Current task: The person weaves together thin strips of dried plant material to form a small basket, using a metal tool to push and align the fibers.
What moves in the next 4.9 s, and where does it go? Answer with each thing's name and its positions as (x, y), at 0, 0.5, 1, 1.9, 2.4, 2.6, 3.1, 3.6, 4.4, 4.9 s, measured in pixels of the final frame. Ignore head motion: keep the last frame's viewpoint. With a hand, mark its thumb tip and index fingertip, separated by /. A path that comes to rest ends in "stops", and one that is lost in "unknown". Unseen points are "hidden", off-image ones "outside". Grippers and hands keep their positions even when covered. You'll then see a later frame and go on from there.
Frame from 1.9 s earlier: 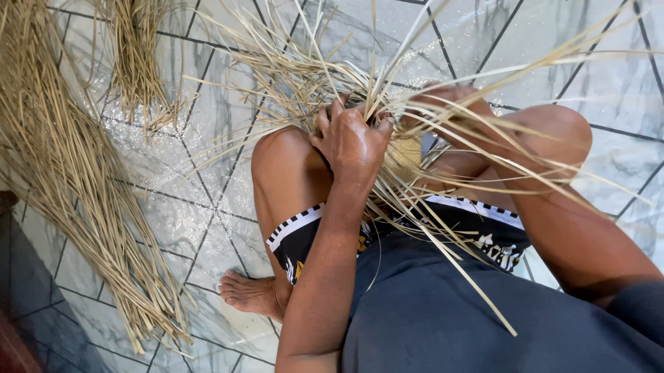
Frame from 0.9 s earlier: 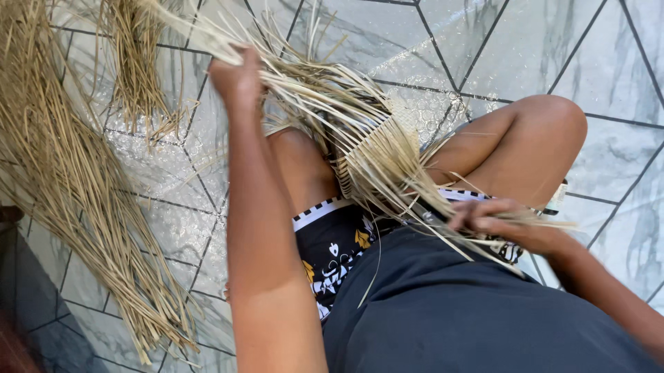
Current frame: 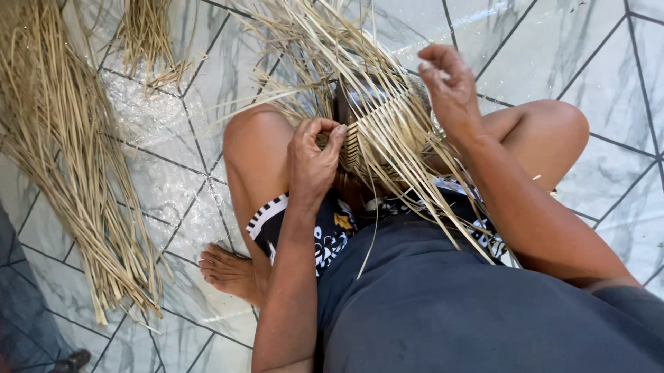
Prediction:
partly woven straw basket on a dark form: (382, 124) (381, 120) (386, 115) (379, 132) (384, 119) (384, 133) (394, 130) (394, 119) (382, 117) (377, 113)
left hand: (341, 127)/(340, 133) (337, 126)/(340, 134) (311, 120)/(296, 119) (326, 116)/(320, 104) (336, 109)/(326, 86) (338, 119)/(330, 100) (346, 124)/(336, 99) (341, 114)/(329, 88) (333, 110)/(341, 132) (331, 113)/(341, 134)
right hand: (425, 65)/(420, 55) (410, 73)/(402, 63) (445, 73)/(420, 65) (422, 87)/(399, 81) (432, 90)/(415, 75) (439, 84)/(422, 67) (440, 93)/(422, 76) (454, 78)/(438, 60) (416, 86)/(411, 83) (418, 83)/(408, 81)

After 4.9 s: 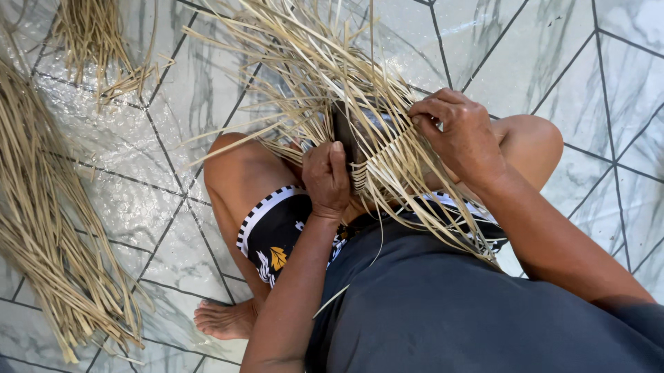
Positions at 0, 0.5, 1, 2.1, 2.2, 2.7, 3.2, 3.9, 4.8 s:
partly woven straw basket on a dark form: (380, 145) (381, 146) (381, 147) (381, 145) (381, 147) (387, 146) (386, 144) (387, 146) (391, 138)
left hand: (332, 146)/(341, 165) (341, 138)/(341, 163) (340, 140)/(332, 163) (337, 138)/(330, 163) (337, 139)/(331, 163) (338, 138)/(331, 162) (338, 137)/(331, 164) (325, 140)/(324, 154) (420, 182)/(428, 147)

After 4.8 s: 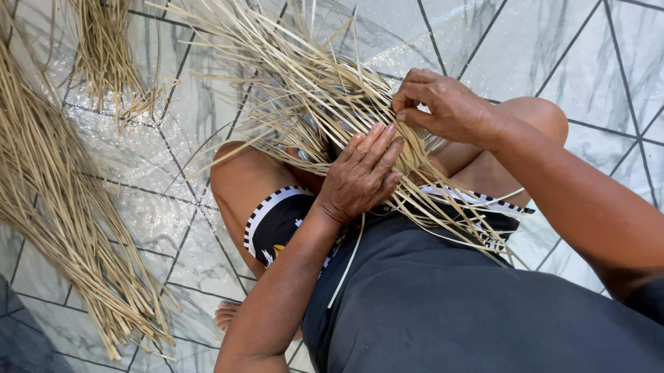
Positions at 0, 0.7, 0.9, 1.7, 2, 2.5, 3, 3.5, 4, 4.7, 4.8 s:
left hand: (404, 174)/(409, 139) (404, 175)/(402, 139) (384, 143)/(390, 117) (376, 134)/(386, 108) (377, 133)/(385, 109) (375, 129)/(390, 111) (377, 126)/(387, 117) (309, 210)/(313, 204) (330, 166)/(334, 159) (326, 141)/(322, 121) (329, 140)/(323, 118)
right hand: (398, 115)/(402, 110) (395, 111)/(396, 102) (398, 115)/(397, 100) (407, 105)/(399, 108) (402, 107)/(399, 109) (403, 107)/(403, 113) (392, 113)/(389, 115) (305, 220)/(309, 206) (402, 110)/(388, 115) (417, 89)/(392, 82) (420, 87)/(393, 84)

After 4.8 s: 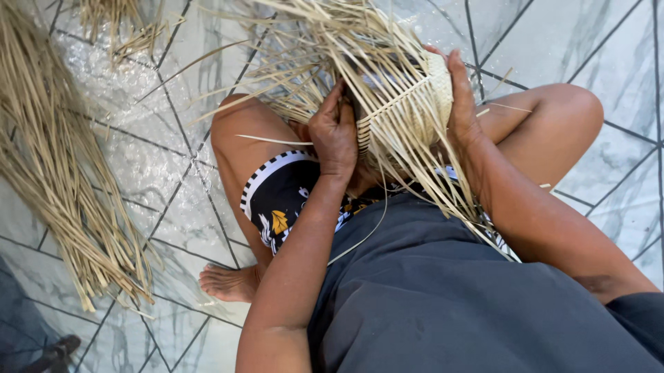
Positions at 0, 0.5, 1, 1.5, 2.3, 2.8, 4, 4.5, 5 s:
partly woven straw basket on a dark form: (400, 97) (392, 106) (392, 111) (391, 100) (385, 111) (398, 97) (383, 106) (409, 103) (395, 105)
small dark bottle with a pale label: hidden hidden hidden (547, 184) (547, 184) (547, 184) (547, 184) (647, 126) (436, 39)
left hand: (343, 104)/(340, 79) (341, 95)/(342, 76) (271, 127)/(273, 127) (255, 141)/(260, 140) (343, 108)/(346, 108) (335, 84)/(349, 104) (334, 80)/(329, 67) (348, 92)/(341, 76) (349, 80)/(354, 64)
right hand: (455, 53)/(422, 49) (354, 118)/(384, 34) (357, 127)/(370, 44) (355, 116)/(365, 38) (442, 113)/(367, 122) outside unknown

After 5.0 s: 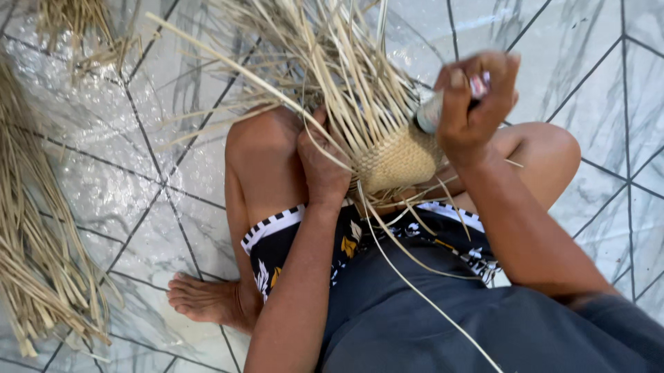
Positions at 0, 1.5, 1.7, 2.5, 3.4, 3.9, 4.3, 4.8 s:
small dark bottle with a pale label: (448, 104) (424, 180) (406, 150) (408, 190) (388, 208) (375, 217) (368, 205) (411, 193)
right hand: (465, 82)/(467, 91) (459, 146)/(467, 141) (429, 116)/(433, 113) (439, 162)/(443, 165) (413, 167)/(413, 174) (397, 190)/(401, 198) (388, 169)/(387, 177) (432, 152)/(441, 149)

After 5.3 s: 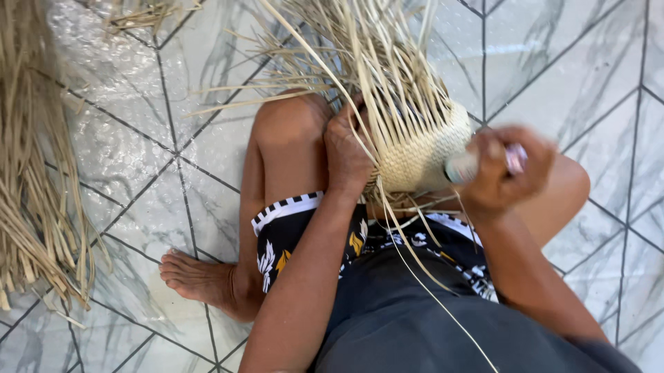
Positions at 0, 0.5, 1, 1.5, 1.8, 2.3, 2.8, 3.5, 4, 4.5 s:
small dark bottle with a pale label: (479, 165) (472, 114) (452, 134) (476, 106) (491, 154) (469, 166) (469, 169) (423, 130) (403, 148) (399, 134)
left hand: (370, 104)/(370, 90) (371, 116)/(374, 95) (368, 103)/(369, 86) (369, 119)/(376, 98) (367, 111)/(378, 91) (365, 99)/(365, 83) (368, 102)/(368, 88) (366, 103)/(368, 87) (364, 102)/(366, 80) (370, 110)/(368, 88)
right hand: (491, 127)/(494, 130) (488, 86)/(482, 86) (456, 112)/(452, 107) (490, 77)/(481, 73) (518, 126)/(514, 127) (465, 140)/(463, 142) (468, 145)/(466, 150) (421, 117)/(420, 112) (404, 140)/(401, 137) (408, 119)/(401, 113)

